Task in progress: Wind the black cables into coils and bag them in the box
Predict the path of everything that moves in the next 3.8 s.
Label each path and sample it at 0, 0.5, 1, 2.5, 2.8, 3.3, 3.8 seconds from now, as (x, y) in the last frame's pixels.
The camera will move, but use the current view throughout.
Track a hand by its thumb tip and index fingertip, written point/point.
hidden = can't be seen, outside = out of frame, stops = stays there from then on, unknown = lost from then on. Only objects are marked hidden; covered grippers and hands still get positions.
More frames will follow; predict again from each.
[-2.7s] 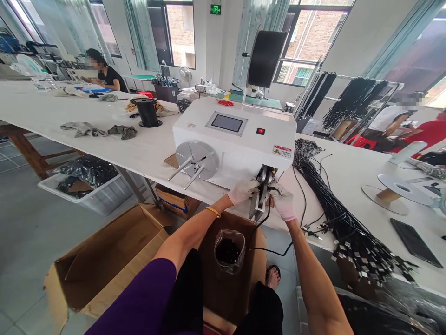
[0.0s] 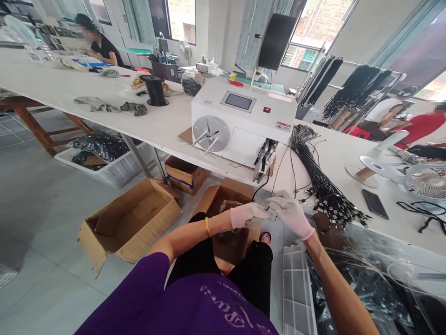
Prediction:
black cable: (270, 207) (242, 214) (231, 214) (241, 209) (245, 200) (260, 172) (266, 159)
left hand: (273, 216)/(276, 224) (237, 206)/(242, 200) unknown
right hand: (271, 201)/(266, 203) (246, 207)/(242, 208) (238, 220)/(237, 226) (244, 201)/(244, 206) (251, 201)/(248, 193) (267, 174)/(263, 175) (271, 159)/(269, 161)

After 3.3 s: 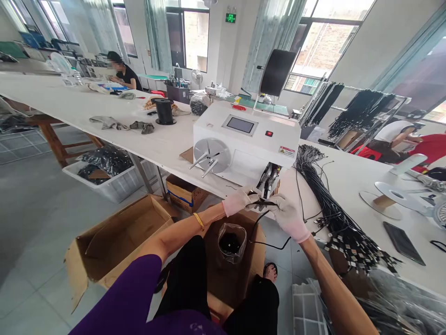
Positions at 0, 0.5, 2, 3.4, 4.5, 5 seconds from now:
black cable: (261, 202) (268, 184) (243, 240) hidden hidden hidden
black cable: hidden hidden hidden (301, 207) (181, 260) (214, 271)
left hand: (264, 198)/(262, 197) (263, 184)/(266, 186) (246, 231)/(246, 242) unknown
right hand: (269, 204)/(264, 205) (274, 185)/(271, 187) (248, 234)/(243, 223) (299, 232)/(297, 238) unknown

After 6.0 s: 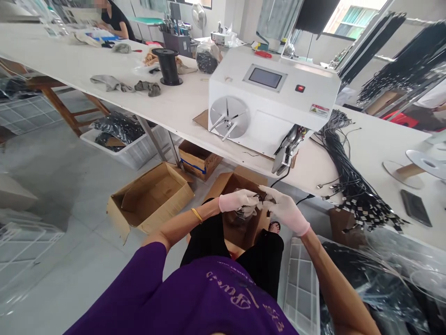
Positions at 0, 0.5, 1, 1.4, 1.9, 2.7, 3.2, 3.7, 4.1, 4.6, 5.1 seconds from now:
black cable: (259, 200) (276, 187) (277, 182) (281, 174) (292, 151) (290, 147) (283, 164) (258, 221) (247, 215) hidden hidden
black cable: hidden hidden hidden hidden hidden hidden hidden hidden hidden (339, 174) (306, 202)
left hand: (263, 204)/(258, 210) (278, 185)/(271, 189) (284, 189)/(278, 189) (282, 180)/(281, 175) (289, 154)/(290, 152) (280, 150)/(285, 149) (281, 166)/(286, 160) (262, 218)/(264, 222) (254, 210)/(251, 213) (278, 210)/(275, 214) (290, 237)/(283, 240)
right hand: (264, 201)/(257, 191) (283, 186)/(281, 187) (282, 185)/(278, 175) (289, 178)/(280, 177) (296, 155)/(294, 155) (294, 150)/(292, 149) (296, 161)/(295, 158) (263, 210)/(260, 205) (285, 220)/(280, 219) (323, 186)/(324, 191) (273, 235)/(271, 238)

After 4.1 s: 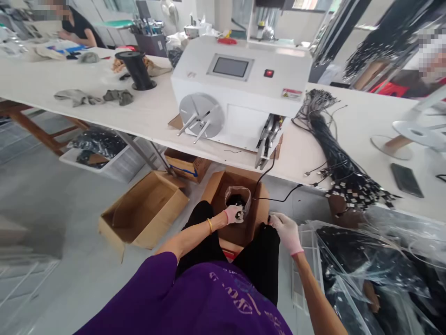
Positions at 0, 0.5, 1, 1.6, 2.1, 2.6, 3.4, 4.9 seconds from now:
black cable: hidden (325, 159) (290, 195) (189, 204) (219, 205) (219, 184) (242, 197) (271, 142)
left hand: (246, 208)/(243, 211) (267, 205)/(266, 209) (277, 234)/(271, 238) (188, 200)/(198, 190) (211, 198)/(228, 200) (212, 180)/(225, 174) (243, 190)/(240, 197) (266, 143)/(270, 142)
right hand: (274, 215)/(271, 214) (310, 174)/(312, 178) (260, 234)/(259, 238) (193, 210)/(199, 210) (224, 201)/(224, 205) (235, 203)/(231, 203) (243, 195)/(247, 198) (275, 142)/(274, 143)

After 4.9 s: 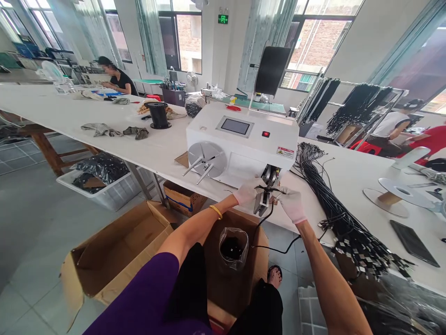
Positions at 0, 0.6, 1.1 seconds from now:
black cable: (268, 190) (267, 186) (261, 214)
left hand: (264, 190)/(267, 190) (262, 186)/(265, 187) (252, 210)/(256, 204)
right hand: (271, 191)/(270, 191) (272, 186)/(271, 187) (271, 208)/(270, 203)

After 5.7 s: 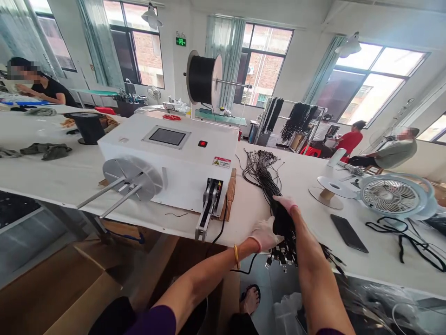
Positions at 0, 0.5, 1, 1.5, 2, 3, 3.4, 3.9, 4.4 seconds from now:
black cable: hidden hidden (254, 212) (234, 252) outside outside outside outside (146, 325)
large bundle of black cables: (279, 209) (270, 213) (274, 211) (268, 217) stops
left hand: (285, 239)/(276, 219) (274, 241)/(270, 232) (272, 259)/(274, 251) (226, 269)/(236, 269) outside outside outside/(128, 320) outside (148, 324)/(158, 320)

